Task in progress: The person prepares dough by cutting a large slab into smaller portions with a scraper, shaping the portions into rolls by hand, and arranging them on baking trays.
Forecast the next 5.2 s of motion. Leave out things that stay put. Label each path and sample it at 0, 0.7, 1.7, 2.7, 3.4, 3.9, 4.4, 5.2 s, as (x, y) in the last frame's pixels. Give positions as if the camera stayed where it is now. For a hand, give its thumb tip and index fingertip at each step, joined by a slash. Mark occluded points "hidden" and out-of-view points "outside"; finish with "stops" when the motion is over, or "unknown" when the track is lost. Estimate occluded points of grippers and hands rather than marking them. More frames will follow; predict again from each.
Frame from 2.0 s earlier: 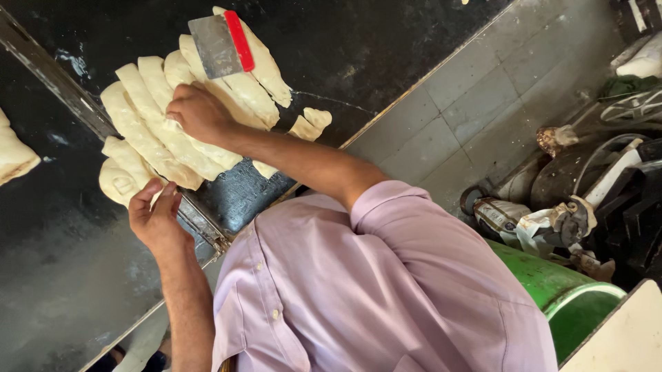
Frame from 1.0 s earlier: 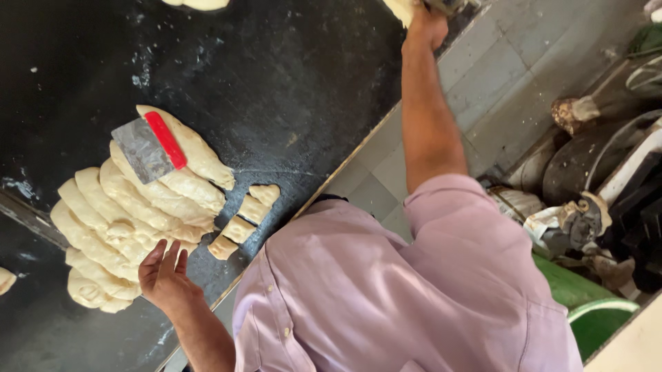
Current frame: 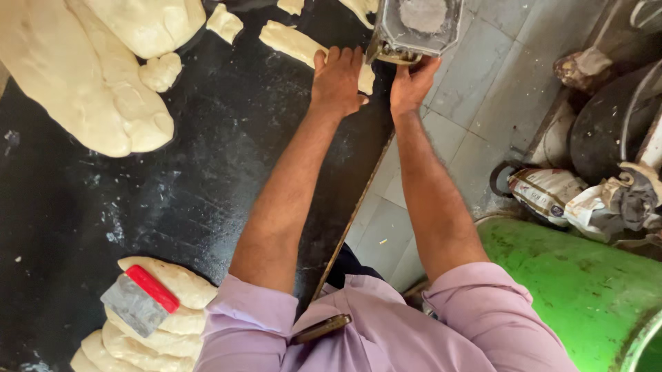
metal balance scale: (416, 29) outside stops
long dough strip: (308, 51) (308, 51) (308, 51) outside outside outside stops
left hand: (364, 102)/(354, 51) (315, 181)/(301, 158) (301, 213)/(277, 194) outside outside outside outside outside
right hand: (404, 59)/(426, 47) (342, 81)/(349, 59) (277, 26)/(301, 18) outside (171, 359)/(149, 345) outside outside outside

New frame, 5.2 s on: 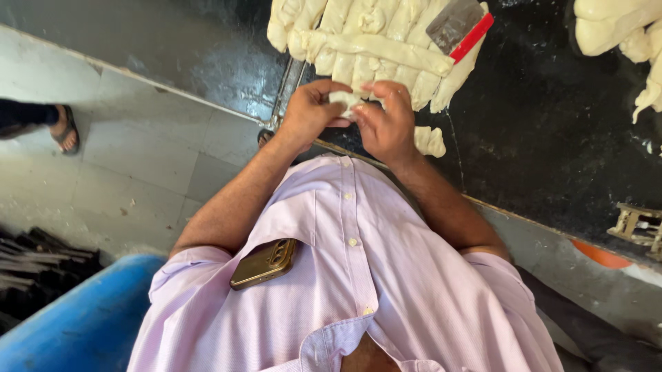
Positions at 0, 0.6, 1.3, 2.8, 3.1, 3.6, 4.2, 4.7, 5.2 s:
small dough piece: (346, 104) (364, 103) (344, 96) (318, 75) stops
small dough piece: (403, 128) (403, 128) (403, 128) (374, 114) (367, 98) (359, 90) (359, 131) (371, 103) (345, 89)
left hand: (345, 105)/(351, 92) (368, 104)/(372, 94) (285, 91)/(284, 81) (381, 115)/(380, 100) (370, 94)/(371, 83) (363, 94)/(368, 77) (347, 102)/(353, 90) (346, 112)/(352, 64) (342, 91)/(348, 76)
right hand: (358, 114)/(362, 107) (369, 109)/(375, 103) (339, 102)/(343, 82) (394, 105)/(393, 99) (366, 119)/(379, 101) (381, 89)/(374, 77) (355, 126)/(363, 123) (375, 102)/(377, 98) (349, 111)/(353, 88)

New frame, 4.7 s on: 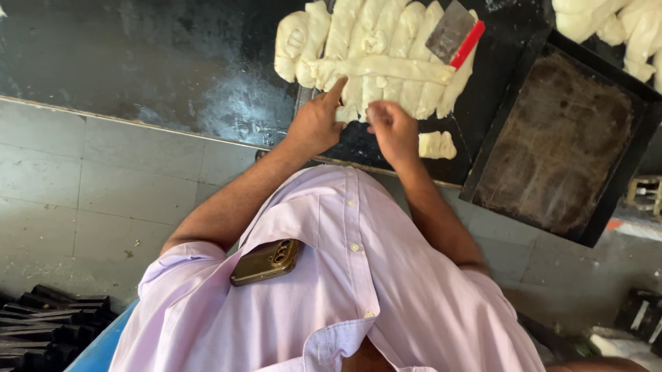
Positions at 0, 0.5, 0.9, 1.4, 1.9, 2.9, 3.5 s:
small dough piece: (364, 116) (338, 107) (368, 108) (536, 80) (517, 51) (517, 51) (512, 62)
left hand: (341, 128)/(341, 82) (335, 109)/(338, 93) (357, 125)/(369, 115) (360, 110)/(359, 103) (353, 110)/(353, 105) (356, 112)/(355, 106) (360, 114)/(359, 109)
right hand: (368, 115)/(370, 110) (345, 129)/(345, 107) (371, 123)/(377, 104) (534, 90)/(554, 79) (546, 46)/(534, 49) (522, 88)/(526, 82) (523, 66)/(534, 57)

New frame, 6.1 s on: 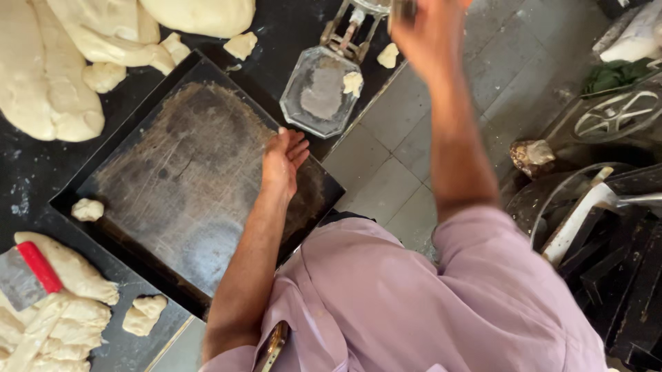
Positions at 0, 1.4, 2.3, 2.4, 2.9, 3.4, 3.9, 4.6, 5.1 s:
metal balance scale: (336, 64) (303, 38) outside outside outside outside outside outside outside
small dough lump: (388, 56) (343, 42) (45, 242) (36, 250) (3, 268) (13, 334) outside outside outside
left hand: (283, 131)/(295, 133) (223, 113)/(262, 106) outside outside outside outside outside outside outside
right hand: (401, 20)/outside outside outside/(28, 204) outside/(14, 210) outside (2, 281)/outside outside outside outside

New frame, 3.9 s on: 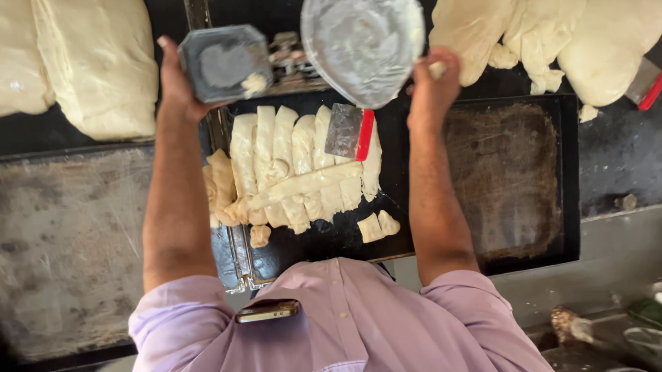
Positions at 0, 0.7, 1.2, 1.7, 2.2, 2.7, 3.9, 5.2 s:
small dough piece: (369, 228) (369, 228) (369, 228) (369, 228) (369, 228) (369, 228) (294, 205) (318, 234)
small dough lump: (437, 69) (386, 31) (396, 42) (360, 36) (366, 45) hidden hidden hidden
left hand: (158, 43)/(211, 40) (195, 102)/(209, 106) (220, 192)/(222, 190) (226, 179)/(224, 172) (248, 177)/(246, 174) (242, 190)/(242, 188) (294, 208)/(285, 199) (295, 212)/(295, 203)
right hand: (420, 64)/(433, 51) (382, 42)/(387, 24) (390, 50)/(397, 27) (352, 45)/(361, 25) (363, 53)/(370, 39) unknown

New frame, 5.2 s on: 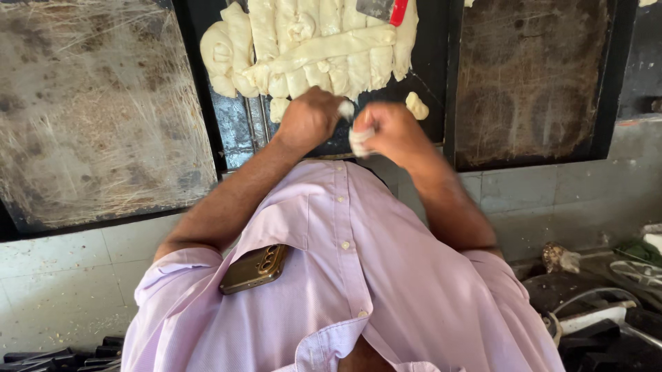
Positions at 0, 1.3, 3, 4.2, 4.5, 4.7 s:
small dough piece: (360, 138) (376, 95) hidden outside stops
small dough end piece: (417, 105) (417, 105) (417, 105) (326, 100) (339, 103) (345, 102)
tiny dough scrap: (346, 109) hidden (394, 82) (365, 111) hidden hidden
left hand: (335, 112)/(334, 101) (352, 96)/(366, 90) (325, 89)/(323, 85) (335, 102)/(328, 87) (341, 105)/(341, 93) (350, 104)/(349, 93)
right hand: (359, 141)/(360, 134) (367, 100)/(377, 77) unknown

